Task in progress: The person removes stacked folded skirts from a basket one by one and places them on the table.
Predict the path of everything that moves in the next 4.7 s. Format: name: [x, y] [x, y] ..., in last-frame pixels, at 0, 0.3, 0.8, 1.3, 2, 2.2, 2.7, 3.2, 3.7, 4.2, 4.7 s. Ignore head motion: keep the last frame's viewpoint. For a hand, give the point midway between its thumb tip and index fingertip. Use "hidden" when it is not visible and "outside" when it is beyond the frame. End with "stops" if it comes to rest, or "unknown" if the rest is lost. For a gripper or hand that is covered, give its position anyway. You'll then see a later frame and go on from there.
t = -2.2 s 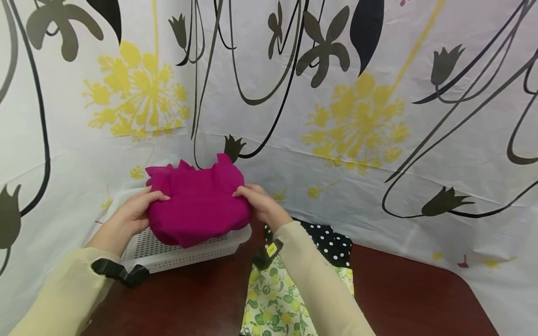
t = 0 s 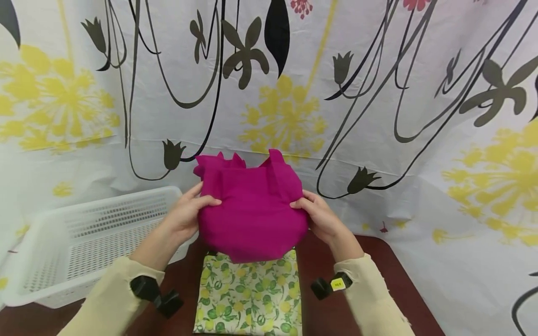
magenta folded skirt: [251, 208] [271, 213] [298, 222] [323, 237] [349, 261] [354, 268] [355, 279] [357, 285] [360, 287] [361, 287] [356, 286]
left hand: [221, 189] [240, 193] [269, 202] [296, 217] [324, 243] [328, 250] [326, 264] [329, 273] [328, 269] [323, 260] unknown
right hand: [293, 198] [311, 203] [337, 215] [359, 232] [385, 259] [389, 266] [391, 278] [395, 288] [402, 283] [409, 267] unknown

